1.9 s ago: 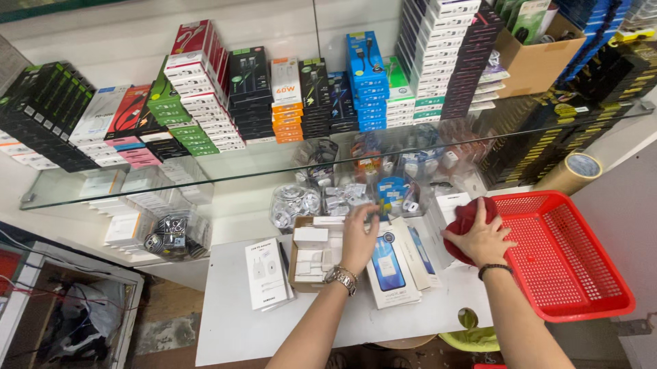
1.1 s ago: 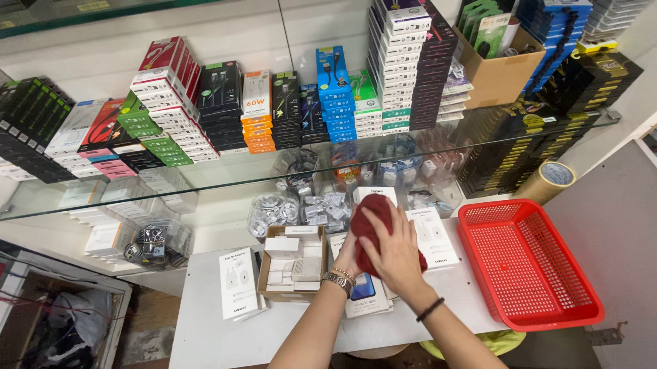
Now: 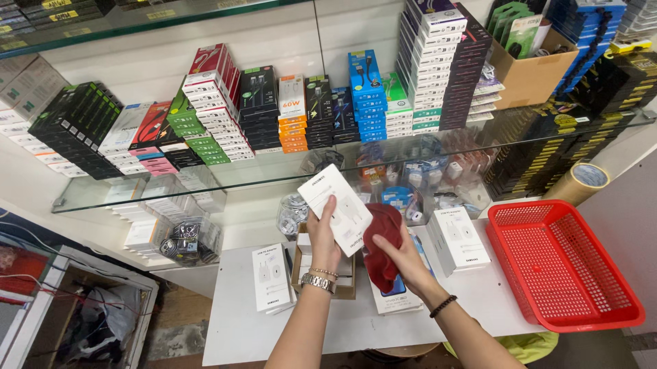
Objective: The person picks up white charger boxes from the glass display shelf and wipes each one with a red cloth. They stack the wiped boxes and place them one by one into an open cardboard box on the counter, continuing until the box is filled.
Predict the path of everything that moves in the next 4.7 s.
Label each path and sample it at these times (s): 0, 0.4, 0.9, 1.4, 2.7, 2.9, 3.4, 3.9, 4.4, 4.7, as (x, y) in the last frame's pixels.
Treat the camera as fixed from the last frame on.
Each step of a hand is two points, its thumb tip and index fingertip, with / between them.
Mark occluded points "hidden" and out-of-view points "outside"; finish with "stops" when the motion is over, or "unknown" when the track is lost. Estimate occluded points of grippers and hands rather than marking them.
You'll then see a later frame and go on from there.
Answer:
red cloth: (383, 244) (411, 192) (386, 188) (367, 183) (493, 186) (478, 236) (443, 217) (398, 186) (381, 194) (384, 191)
white Samsung charger box: (335, 209) (373, 227) (371, 223) (353, 216) (270, 275) stops
white Samsung charger box: (460, 238) (460, 238) (460, 238) (460, 238) (460, 238) (452, 233) (424, 212) (393, 239) (375, 223) (373, 228)
left hand: (335, 199)/(332, 192) (316, 206)/(363, 215) (358, 229)/(368, 218) (366, 224)/(353, 207) (309, 222)/(294, 207) (393, 232)/(389, 217) (399, 212)/(404, 213) (377, 220)/(391, 219) (381, 232)/(374, 205) (376, 213)/(367, 202)
right hand: (376, 237)/(383, 212) (408, 195)/(406, 173) (374, 205)/(391, 176) (363, 193)/(376, 173) (477, 199)/(501, 177) (450, 239)/(478, 210) (422, 232)/(452, 199) (396, 195)/(405, 176) (382, 194)/(388, 183) (402, 186)/(395, 182)

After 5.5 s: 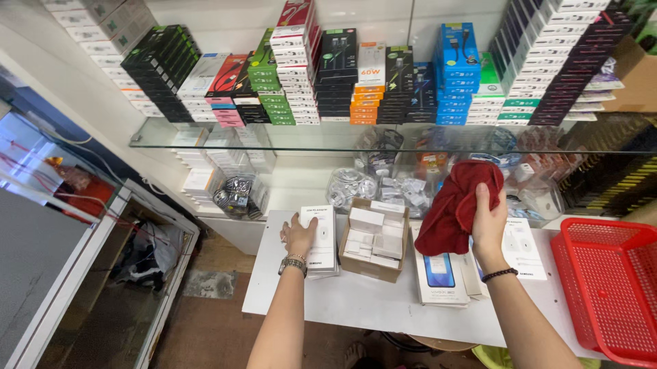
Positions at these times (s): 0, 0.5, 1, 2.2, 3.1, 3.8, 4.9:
red cloth: (458, 207) (536, 223) (523, 235) (482, 181) (451, 198) (511, 252) (456, 183)
white Samsung charger box: (521, 249) (521, 249) (517, 232) (472, 219) (312, 227) (315, 236) (315, 236)
white Samsung charger box: hidden hidden hidden (514, 243) (514, 243) (493, 243) (410, 214)
left hand: (316, 221)/(293, 211) (427, 219)/(398, 181) (462, 232)/(451, 219) (456, 223)/(447, 202) (313, 217)/(290, 203) (430, 239)/(429, 225) (422, 216)/(413, 195)
right hand: (482, 185)/(484, 176) (524, 226)/(557, 211) (497, 243)/(541, 222) (485, 172)/(488, 165) (467, 179)/(476, 167) (474, 267)/(515, 239) (456, 176)/(459, 167)

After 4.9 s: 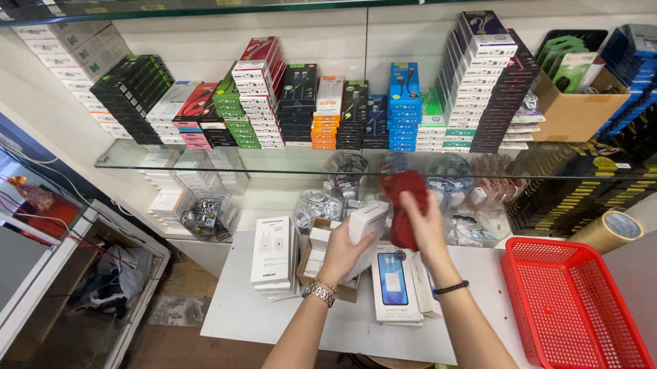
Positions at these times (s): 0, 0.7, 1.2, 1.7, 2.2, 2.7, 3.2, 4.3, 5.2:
red cloth: (407, 205) (366, 242) (330, 237) (361, 251) (393, 262) stops
white Samsung charger box: (271, 249) (271, 249) (271, 249) (271, 249) (271, 249) (266, 276) (246, 241) (201, 227) hidden
white Samsung charger box: (364, 234) (336, 228) (301, 223) (324, 237) (289, 240) (289, 239) (278, 222) (246, 216) (267, 190)
left hand: (376, 236)/(369, 216) (326, 205)/(325, 202) (288, 206)/(286, 205) (304, 213)/(305, 213) (279, 214)/(265, 213) (281, 231)/(287, 238) (284, 261)/(261, 222) (238, 215)/(250, 225) (271, 233)/(269, 232)
right hand: (406, 199)/(410, 191) (363, 237)/(372, 222) (323, 258)/(330, 231) (373, 234)/(377, 221) (315, 242)/(322, 231) (293, 240)/(296, 241) (289, 259)/(295, 231) (254, 227)/(264, 228) (271, 196)/(283, 190)

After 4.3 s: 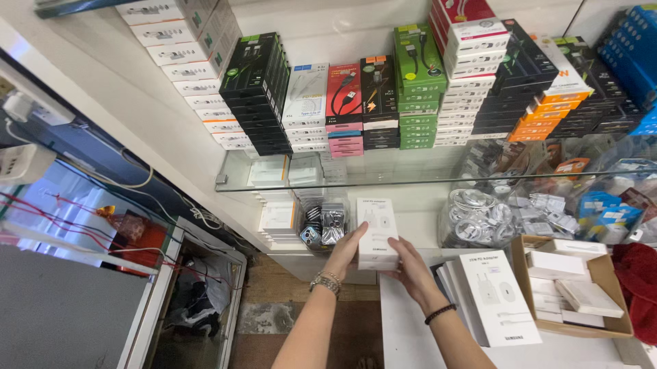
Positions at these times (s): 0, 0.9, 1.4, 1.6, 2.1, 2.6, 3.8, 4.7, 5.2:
white Samsung charger box: hidden hidden hidden hidden hidden (475, 292) (391, 270) hidden hidden
white Samsung charger box: (498, 297) (498, 297) (498, 297) (498, 297) (493, 296) (500, 267) (390, 237) (361, 187) (355, 178)
white Samsung charger box: (377, 228) (361, 185) (360, 188) (360, 188) (360, 188) (360, 188) (360, 188) hidden hidden
left hand: (363, 226)/(367, 233) (376, 235)/(367, 233) (388, 227)/(382, 221) (417, 237)/(408, 227) (473, 284)/(460, 284) (475, 276)/(442, 234) (368, 232)/(371, 236) (346, 225)/(351, 223) (388, 233)/(392, 230)
right hand: (392, 241)/(390, 237) (366, 191)/(374, 183) (391, 212)/(396, 206) (425, 220)/(436, 206) (482, 267)/(491, 278) (484, 271)/(500, 234) (402, 245)/(398, 250) (366, 181)/(379, 182) (402, 226)/(401, 219)

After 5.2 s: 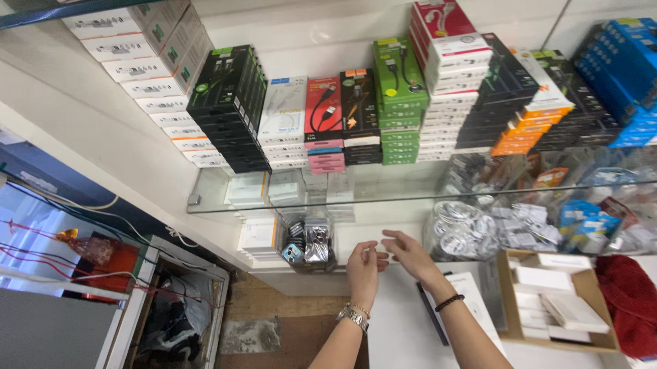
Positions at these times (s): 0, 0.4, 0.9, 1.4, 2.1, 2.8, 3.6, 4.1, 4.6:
pair of white Samsung charger boxes: (472, 305) (449, 307) (449, 293) (450, 291) (359, 241) (341, 188) (344, 197) stops
dark gray HDMI adapter boxes: (431, 313) (431, 313) (431, 313) (431, 313) (431, 313) (431, 313) (431, 313) (445, 307) (426, 300)
left hand: (373, 248)/(377, 244) (426, 287)/(419, 292) (430, 298)/(410, 262) (437, 306)/(417, 264) (339, 238)/(338, 239) (323, 223)/(328, 217) (338, 229)/(345, 225) (417, 289)/(411, 289) (410, 305)/(402, 285)
right hand: (388, 240)/(386, 232) (451, 277)/(453, 282) (447, 301)/(451, 273) (454, 309)/(462, 272) (369, 253)/(375, 244) (352, 181)/(365, 169) (347, 206)/(357, 188) (451, 277)/(469, 271) (435, 307)/(443, 286)

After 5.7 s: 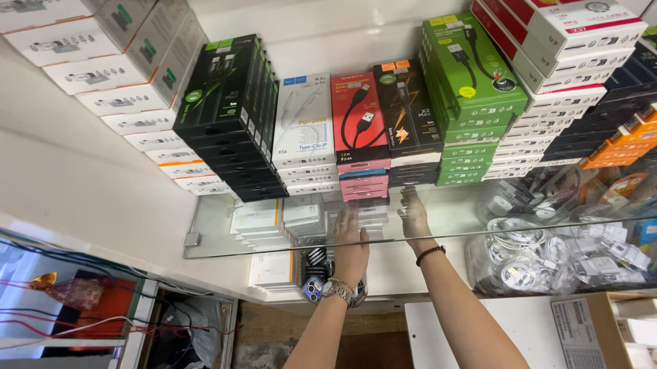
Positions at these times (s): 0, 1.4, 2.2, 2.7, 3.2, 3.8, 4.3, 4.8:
open cardboard box of small white boxes: (611, 333) (619, 352) (524, 343) outside outside outside (493, 327) (499, 328)
small flat white box: outside outside (565, 367) outside outside outside outside outside
small flat white box: outside outside outside outside (638, 347) (615, 312) (561, 306) (542, 321)
small white box: outside outside outside (529, 329) (513, 330) hidden hidden hidden
left hand: (362, 230)/(356, 206) (576, 336)/(542, 293) (458, 323)/(434, 276) (502, 335)/(490, 308) (535, 287)/(519, 259) (557, 304)/(553, 281) (460, 332)/(466, 319) (475, 344)/(476, 327)
right hand: (406, 188)/(396, 187) (643, 294)/(631, 278) outside/(519, 321) (588, 356)/(562, 333) outside (585, 308)/(590, 258) (556, 300)/(567, 282) outside/(582, 335)

